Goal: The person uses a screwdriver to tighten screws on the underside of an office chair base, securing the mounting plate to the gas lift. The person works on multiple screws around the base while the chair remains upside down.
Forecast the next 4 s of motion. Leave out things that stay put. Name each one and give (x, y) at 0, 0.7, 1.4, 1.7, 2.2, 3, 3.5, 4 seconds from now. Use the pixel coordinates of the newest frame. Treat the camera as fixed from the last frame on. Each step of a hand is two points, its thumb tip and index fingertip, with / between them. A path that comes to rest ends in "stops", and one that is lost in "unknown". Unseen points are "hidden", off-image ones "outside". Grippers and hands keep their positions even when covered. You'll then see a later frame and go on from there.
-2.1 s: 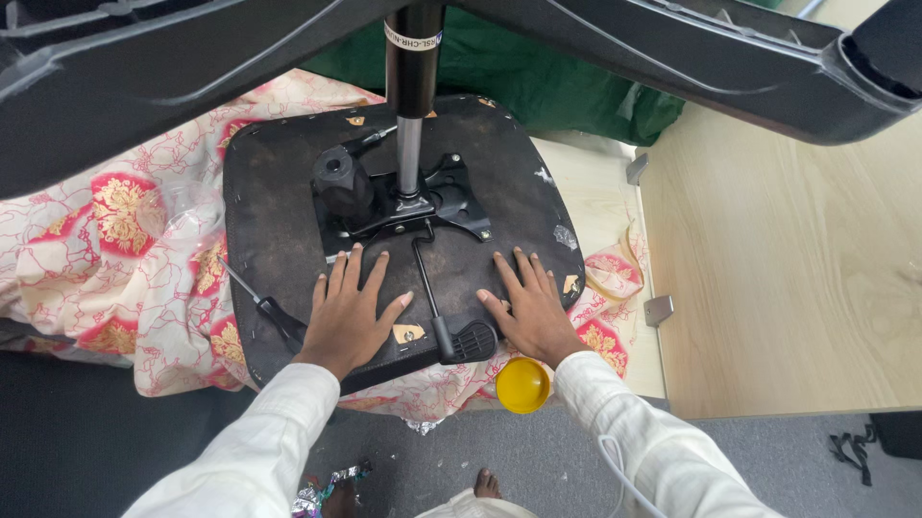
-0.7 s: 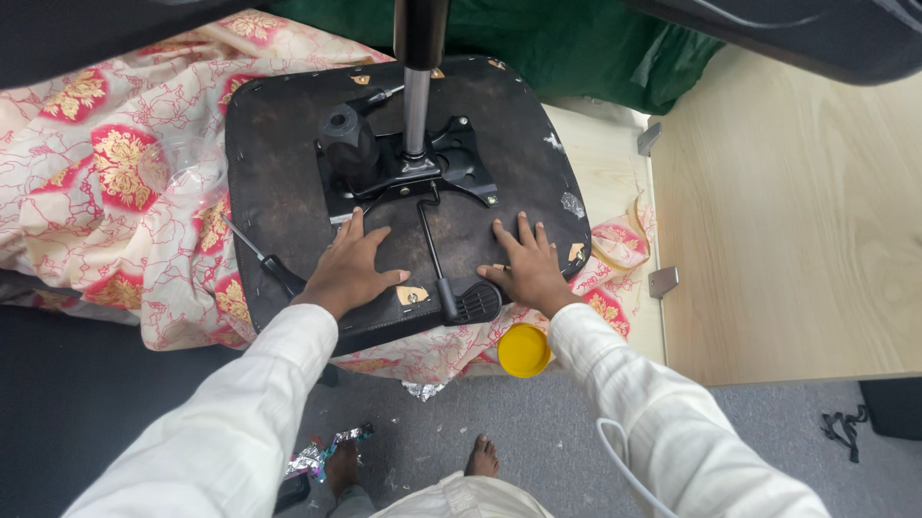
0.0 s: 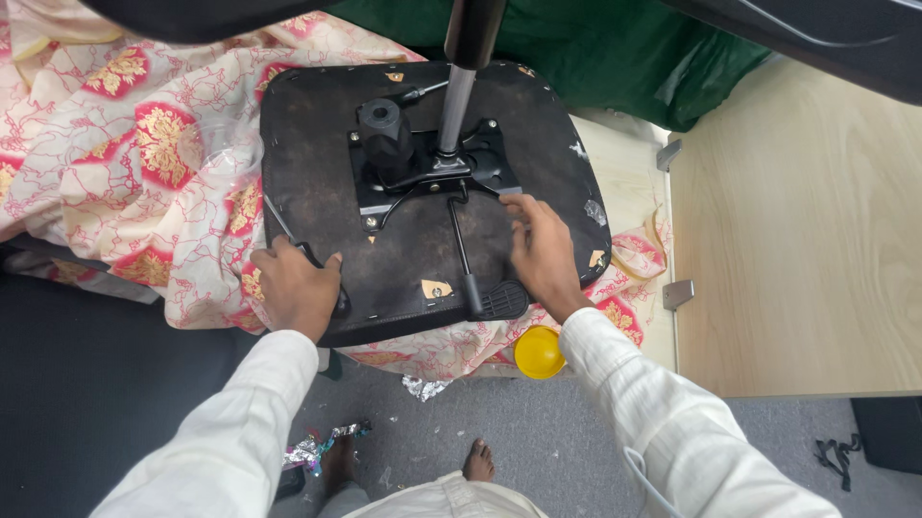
black-handled screwdriver: (303, 252) (500, 196) (568, 188) (564, 180) (561, 173) (546, 150) stops
left hand: (339, 260)/(286, 245) (427, 200)/(424, 211) (492, 269)/(467, 211) stops
right hand: (515, 224)/(504, 195) (507, 211)/(515, 204) (579, 173)/(600, 160) (577, 166)/(598, 153) (573, 155)/(605, 124) (542, 126)/(562, 92) (551, 120)/(569, 83) (546, 116)/(573, 100)

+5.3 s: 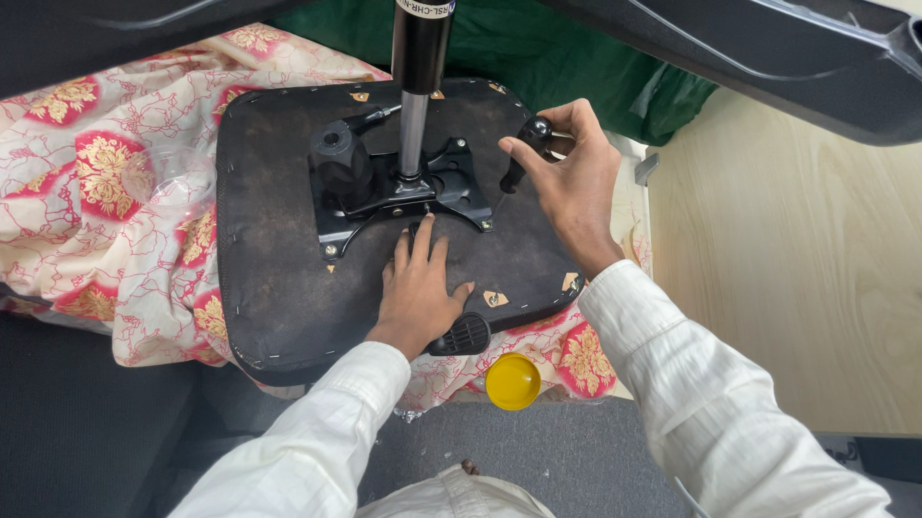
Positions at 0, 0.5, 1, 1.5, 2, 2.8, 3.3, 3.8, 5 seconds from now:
black-handled screwdriver: (511, 178) (514, 177) (508, 176) (509, 174) (503, 178) (500, 178) (488, 166) (505, 168) (502, 164)
left hand: (468, 291)/(442, 239) (469, 291)/(443, 239) (470, 291)/(442, 239) (469, 290)/(443, 241) (470, 291)/(443, 240) (468, 289)/(443, 241) (492, 186)/(491, 154) (511, 182)/(502, 164) (514, 184)/(497, 158)
right hand: (503, 141)/(542, 128) (508, 140)/(548, 129) (496, 135)/(544, 127) (502, 134)/(546, 126) (489, 152)/(529, 135) (496, 166)/(501, 130) (495, 161)/(483, 115) (498, 148)/(512, 123) (499, 140)/(502, 109)

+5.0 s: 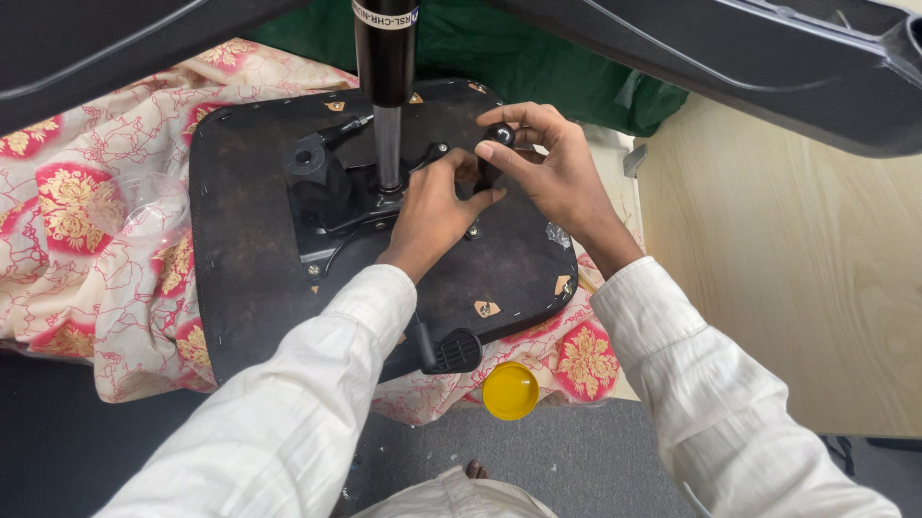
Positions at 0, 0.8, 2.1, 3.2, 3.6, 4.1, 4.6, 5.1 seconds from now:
left hand: (499, 195)/(481, 168) (494, 199)/(479, 174) (436, 255)/(432, 213) (398, 284)/(379, 241) (412, 252)/(367, 205) (418, 254)/(415, 229) (428, 259)/(413, 217) (430, 265)/(420, 211)
right hand: (480, 152)/(481, 119) (483, 140)/(485, 121) (504, 126)/(510, 105) (499, 125)/(510, 95) (484, 139)/(505, 123) (495, 140)/(505, 118) (495, 147)/(507, 127) (501, 143)/(512, 129)

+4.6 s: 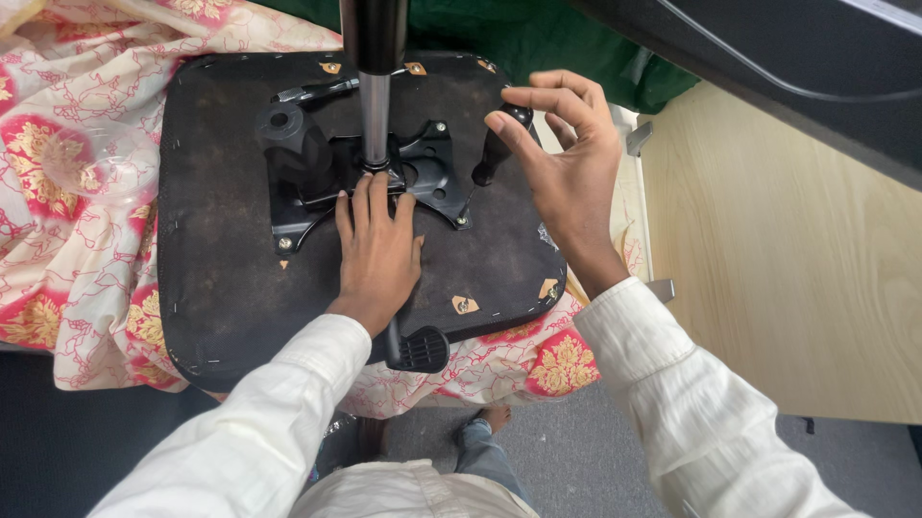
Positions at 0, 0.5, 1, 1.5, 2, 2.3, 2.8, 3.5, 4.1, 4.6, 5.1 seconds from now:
black star-shaped chair base: (373, 3) (373, 3) (373, 3) outside outside outside stops
left hand: (419, 240)/(405, 194) (421, 247)/(413, 187) (425, 243)/(414, 194) outside/(511, 7) outside outside/(497, 40) (408, 217)/(404, 208) (429, 235)/(416, 200) (428, 240)/(421, 205) stops
right hand: (495, 123)/(510, 100) (502, 118)/(516, 103) (495, 114)/(505, 85) (504, 113)/(514, 72) (500, 119)/(510, 95) (489, 111)/(505, 81) (474, 105)/(489, 84) (497, 111)/(496, 88) (480, 108)/(490, 88) (488, 110)/(495, 79) (497, 107)/(495, 87)

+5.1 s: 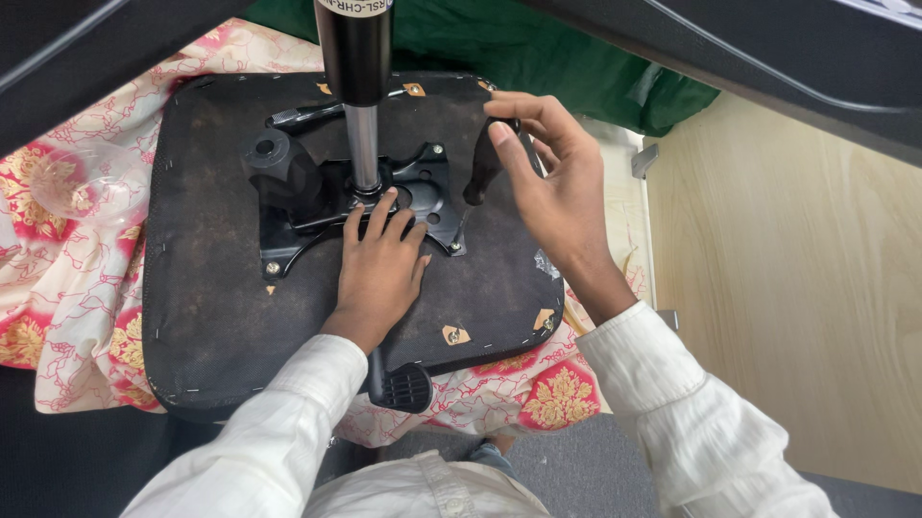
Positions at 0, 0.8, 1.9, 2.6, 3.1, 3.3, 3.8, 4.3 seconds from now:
right hand: (492, 131)/(490, 111) (490, 144)/(504, 117) (498, 142)/(509, 111) (509, 131)/(519, 100) (494, 140)/(515, 120) (510, 139)/(525, 103) (505, 136)/(506, 108) (498, 142)/(508, 119)

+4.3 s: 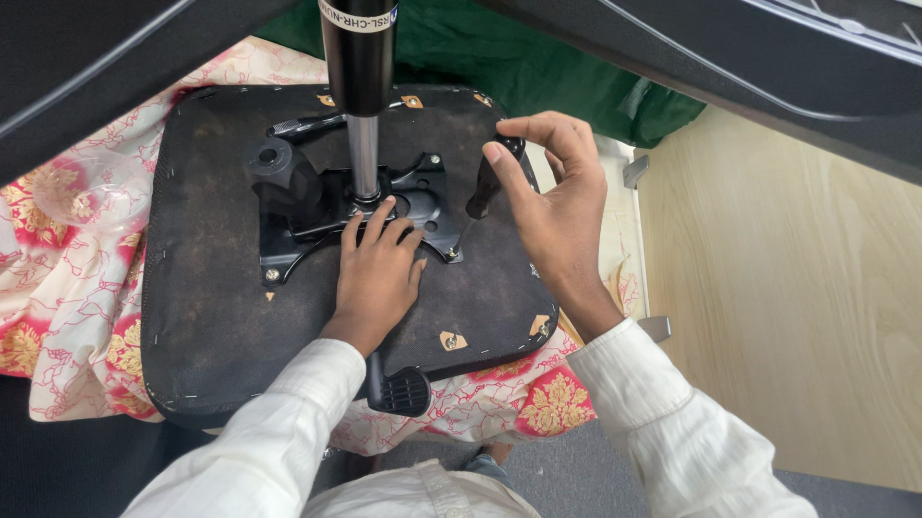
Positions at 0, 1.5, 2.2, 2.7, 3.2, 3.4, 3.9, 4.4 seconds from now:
right hand: (494, 153)/(503, 132) (498, 154)/(523, 128) (506, 155)/(508, 126) (485, 162)/(501, 143) (484, 161)/(495, 138) (500, 149)/(498, 121) (496, 165)/(516, 138) (494, 168)/(503, 139)

